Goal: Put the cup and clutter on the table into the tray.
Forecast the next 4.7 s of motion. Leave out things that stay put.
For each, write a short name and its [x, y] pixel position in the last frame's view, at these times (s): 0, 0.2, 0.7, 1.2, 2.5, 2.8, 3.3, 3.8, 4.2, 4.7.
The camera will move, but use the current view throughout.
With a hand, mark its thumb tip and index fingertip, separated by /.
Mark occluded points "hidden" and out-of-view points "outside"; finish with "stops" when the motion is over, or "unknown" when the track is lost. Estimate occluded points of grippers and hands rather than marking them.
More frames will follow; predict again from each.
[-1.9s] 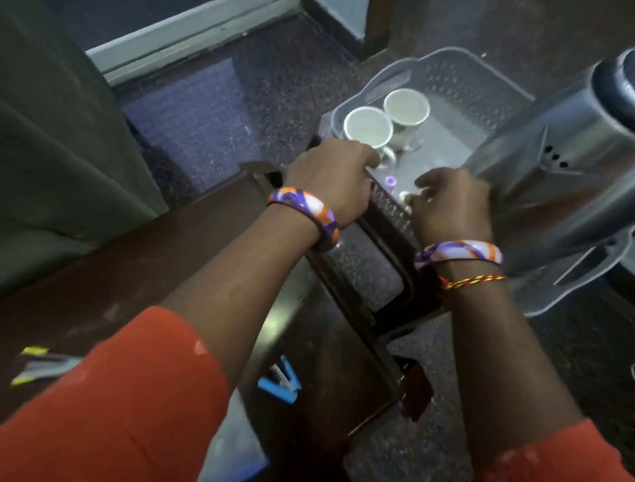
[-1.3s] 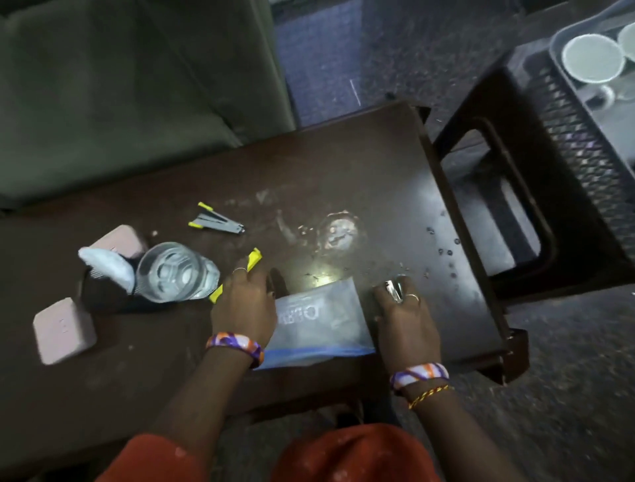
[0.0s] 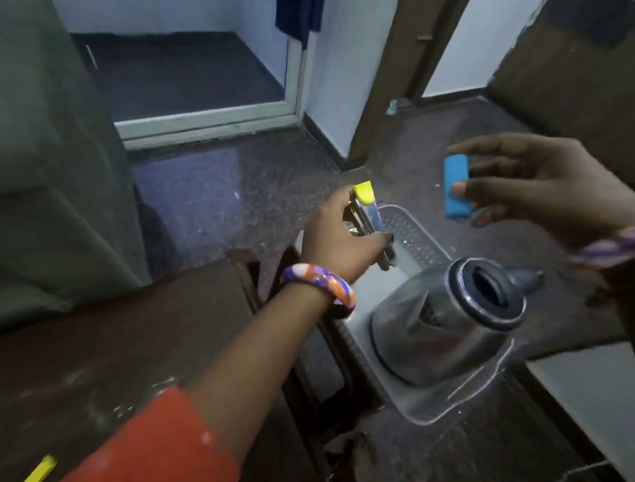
small blue stapler: [456, 186] [445, 190] [390, 237] stops
grey and yellow stapler: [371, 223] [407, 223] [405, 270] [412, 266] hidden hidden hidden hidden hidden [416, 267]
pink lidded box: outside outside outside outside outside outside outside outside outside [128, 134]
pink lidded box: outside outside outside outside outside outside outside outside outside [119, 55]
left hand: [390, 240]/[380, 200] [415, 224]/[408, 214] [395, 258]/[386, 260] [411, 272]/[411, 277] outside outside outside outside outside outside/[137, 73]
right hand: [451, 192]/[444, 156] [440, 195]/[436, 177] [396, 235]/[378, 228] [400, 230]/[381, 228] [144, 414]/[120, 422] outside outside outside outside [178, 77]/[165, 73]

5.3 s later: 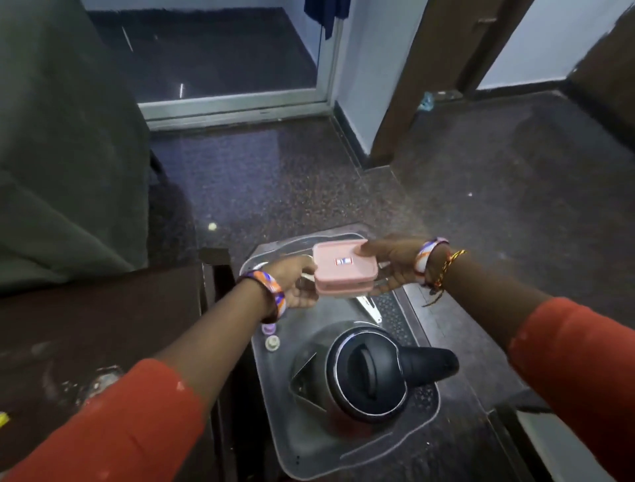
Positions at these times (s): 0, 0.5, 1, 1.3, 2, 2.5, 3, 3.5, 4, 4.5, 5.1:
pink lidded box: [345, 290] [340, 321] hidden hidden hidden hidden hidden hidden hidden hidden hidden
pink lidded box: [344, 263] [337, 303] stops
long yellow sealing clip: [3, 419] [3, 419] [3, 419] [3, 419] outside [70, 367] [326, 237] [368, 285] [379, 300] hidden hidden
left hand: [316, 270]/[321, 275] [323, 309]/[323, 311] [265, 273]/[264, 286] [83, 339]/[71, 362] outside [6, 391]/outside [288, 240]/[294, 251] [321, 269]/[325, 277] [319, 263]/[321, 270] [180, 288]/[174, 302] outside
right hand: [357, 256]/[355, 260] [354, 304]/[348, 294] [291, 265]/[288, 249] [106, 332]/[109, 315] outside/[1, 427] [80, 352]/[70, 359] [366, 236]/[343, 238] [381, 301]/[371, 298] [383, 300]/[375, 292] [205, 280]/[204, 272] outside

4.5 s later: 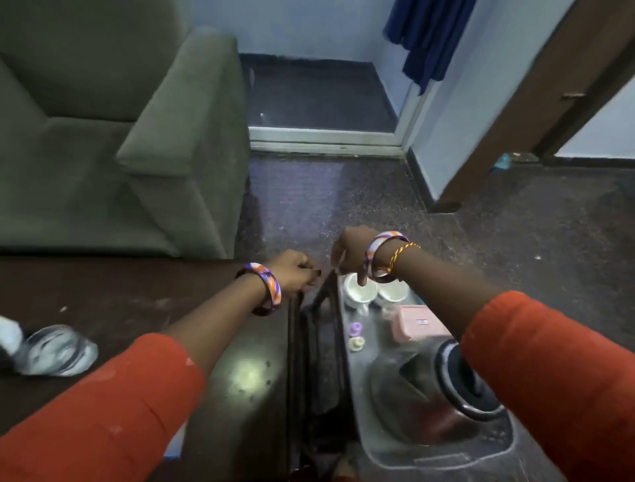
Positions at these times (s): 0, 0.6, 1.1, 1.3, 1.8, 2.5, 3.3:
clear zip bag with blue seal: [177, 440] [177, 440] [186, 439] [185, 441] [246, 298] [456, 298] [427, 317]
left hand: [316, 273]/[317, 281] [56, 425]/[44, 430] [112, 448]/[123, 448] [128, 443]/[113, 445] [230, 285]/[225, 290] [451, 270]/[454, 274] [440, 279]/[444, 284]
right hand: [342, 270]/[335, 265] [125, 390]/[129, 369] [140, 430]/[154, 399] [142, 432]/[161, 401] [223, 313]/[226, 290] [488, 291]/[484, 282] [454, 315]/[476, 285]

